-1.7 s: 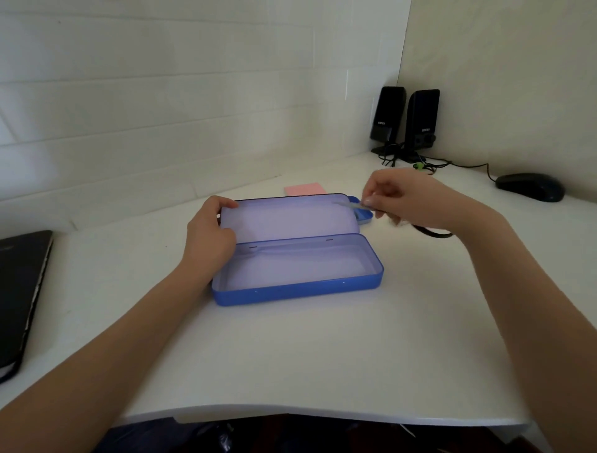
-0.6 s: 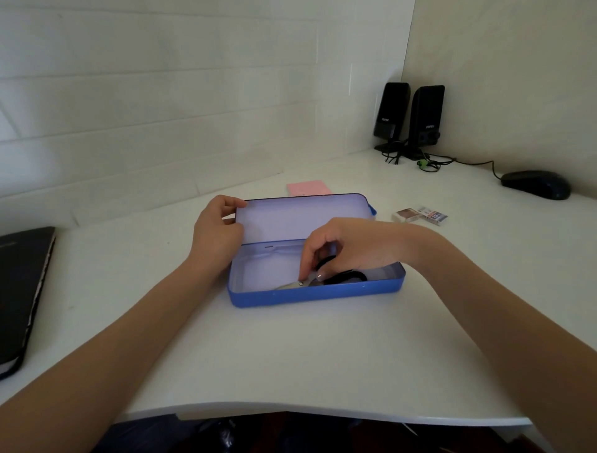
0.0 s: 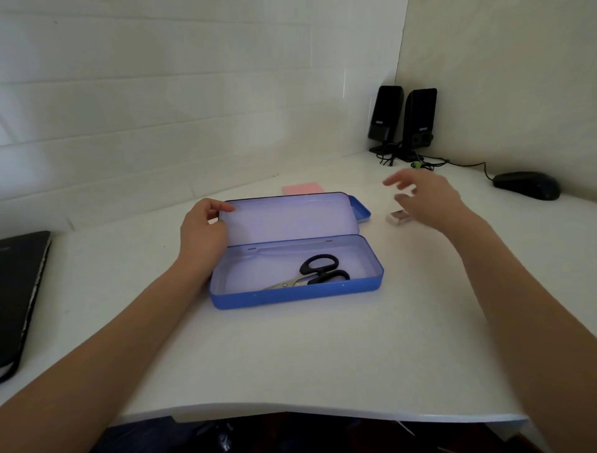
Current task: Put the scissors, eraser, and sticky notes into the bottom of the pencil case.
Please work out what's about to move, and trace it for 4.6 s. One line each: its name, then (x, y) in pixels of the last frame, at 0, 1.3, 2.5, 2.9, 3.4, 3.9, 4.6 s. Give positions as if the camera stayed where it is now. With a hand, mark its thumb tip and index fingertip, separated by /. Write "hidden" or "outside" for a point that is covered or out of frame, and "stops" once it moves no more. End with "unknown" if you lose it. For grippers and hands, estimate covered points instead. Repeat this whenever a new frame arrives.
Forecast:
white 2B eraser in printed sleeve: hidden (363, 267) (375, 273) (360, 265) stops
eraser in brown sleeve: (399, 218) hidden hidden (386, 220) (359, 191) (348, 240) (287, 254)
right hand: (398, 195)/(382, 185) (340, 254)/(342, 258) (347, 276)/(356, 283) (388, 218)/(380, 202) (348, 194)/(343, 182) (336, 248)/(325, 246) (358, 194)/(362, 193)

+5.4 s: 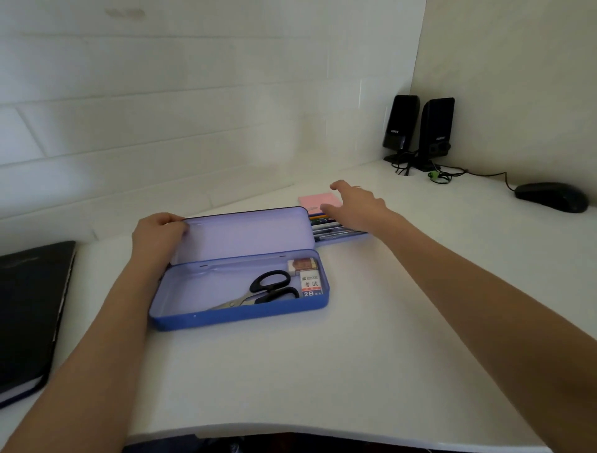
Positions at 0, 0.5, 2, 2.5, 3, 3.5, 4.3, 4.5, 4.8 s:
blue tin pencil case: (241, 271) (250, 272) (299, 269) (299, 270) (298, 275) stops
black-handled scissors: (260, 292) (260, 292) (260, 292) (260, 292) (323, 293) (323, 293) (325, 299) stops
pink sticky note pad: (319, 202) (305, 198) (251, 292) (254, 292) (254, 292) (255, 296) (251, 300) stops
left hand: (184, 226)/(188, 220) (184, 224)/(192, 224) (223, 221)/(229, 215) (226, 221)/(231, 216) (291, 240)/(293, 259) (300, 254)/(295, 276) (298, 255)/(289, 278) stops
right hand: (322, 205)/(335, 186) (295, 208)/(316, 187) (282, 286)/(236, 273) (296, 261)/(279, 268) (318, 268)/(307, 278) (334, 263)/(308, 278) (348, 256)/(330, 280) (335, 262)/(311, 276) (336, 264)/(310, 287)

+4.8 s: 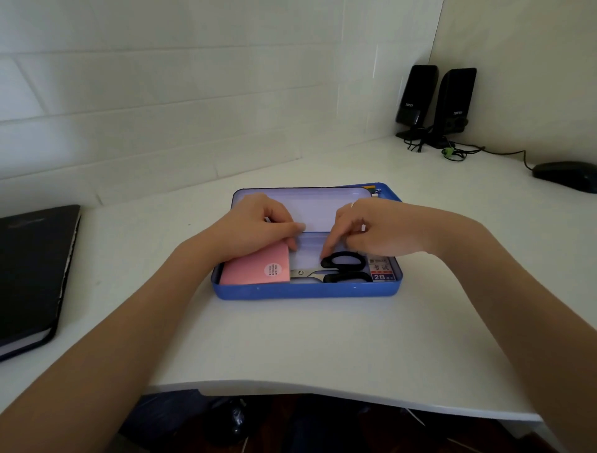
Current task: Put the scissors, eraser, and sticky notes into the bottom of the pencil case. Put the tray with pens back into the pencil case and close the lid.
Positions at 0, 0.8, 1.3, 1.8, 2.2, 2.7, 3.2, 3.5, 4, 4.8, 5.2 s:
blue tin pencil case: (306, 249) (306, 247) (271, 233) (255, 233) (268, 232) (268, 230) (279, 228) (307, 227) (311, 233) stops
black-handled scissors: (332, 270) (291, 249) (291, 249) (291, 249) (291, 249) hidden hidden hidden hidden hidden hidden
pink sticky note pad: (257, 265) (220, 253) (220, 253) (220, 253) (220, 253) hidden hidden hidden hidden hidden hidden
blue pen tray: (379, 191) (375, 191) (354, 199) (346, 159) (269, 226) (266, 234) (277, 236) (305, 238) (310, 244) stops
clear gel pen with black grip: hidden hidden hidden hidden (254, 233) (254, 233) (254, 233) (254, 233) (254, 233) (254, 233) (290, 244)
left hand: (306, 224)/(298, 247) (241, 197)/(249, 189) (202, 187)/(213, 176) (183, 192)/(191, 181) (198, 190)/(203, 180) (198, 187)/(205, 177) (212, 185)/(220, 170) (247, 185)/(236, 165) (254, 233)/(255, 176) (236, 207)/(250, 193) (265, 228)/(269, 217)
right hand: (345, 234)/(317, 256) (372, 199)/(361, 172) (358, 217)/(367, 191) (366, 184)/(380, 169) (318, 242)/(309, 203) (323, 252)/(305, 207) (327, 253)/(312, 207) (336, 241)/(323, 215) (335, 268)/(311, 222) (344, 235)/(352, 232) (341, 248)/(348, 248)

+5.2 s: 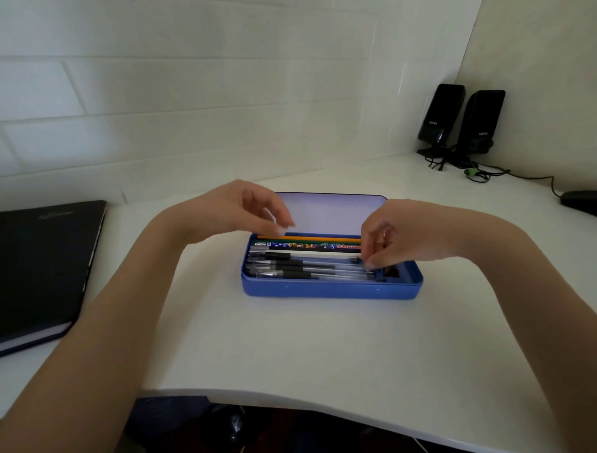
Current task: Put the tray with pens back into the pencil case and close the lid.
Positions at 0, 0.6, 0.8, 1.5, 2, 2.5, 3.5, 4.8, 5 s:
left hand: (284, 238)/(289, 227) (271, 260)/(272, 254) (271, 263)/(271, 257) (269, 269)/(271, 258) (261, 271)/(270, 260) (263, 269)/(272, 260) (258, 270)/(271, 258) (268, 246)/(251, 232) (257, 226)/(249, 224)
right hand: (359, 265)/(366, 265) (362, 276)/(377, 278) (360, 280)/(376, 282) (359, 267)/(378, 273) (359, 273)/(384, 277) (365, 273)/(386, 277) (353, 271)/(382, 271) (368, 265)/(404, 258) (370, 257)/(404, 259)

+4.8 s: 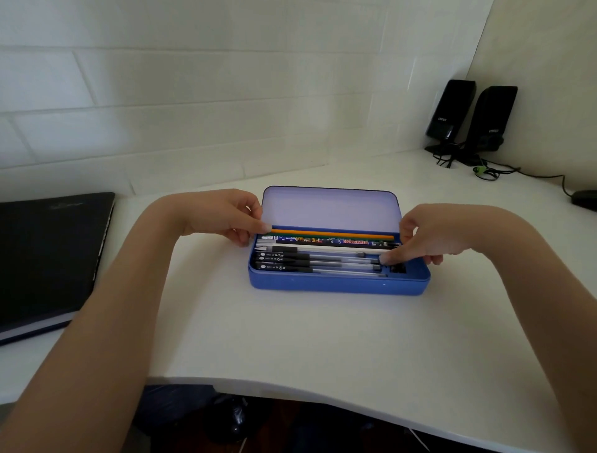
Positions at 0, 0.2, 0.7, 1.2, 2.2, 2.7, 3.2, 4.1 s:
blue tin pencil case: (336, 244) (336, 244) (336, 244) (336, 237) (337, 263) (326, 263) (211, 213) (175, 189)
left hand: (275, 240)/(258, 226) (264, 220)/(256, 218) (264, 216)/(259, 217) (257, 169)/(265, 196) (320, 212)/(306, 222) (330, 282)/(322, 224) (206, 228)/(187, 195) (177, 205)/(156, 176)
right hand: (375, 260)/(411, 255) (378, 253)/(412, 255) (384, 240)/(420, 252) (388, 169)/(390, 178) (334, 207)/(362, 237) (340, 274)/(346, 247) (213, 223)/(214, 191) (204, 202)/(178, 177)

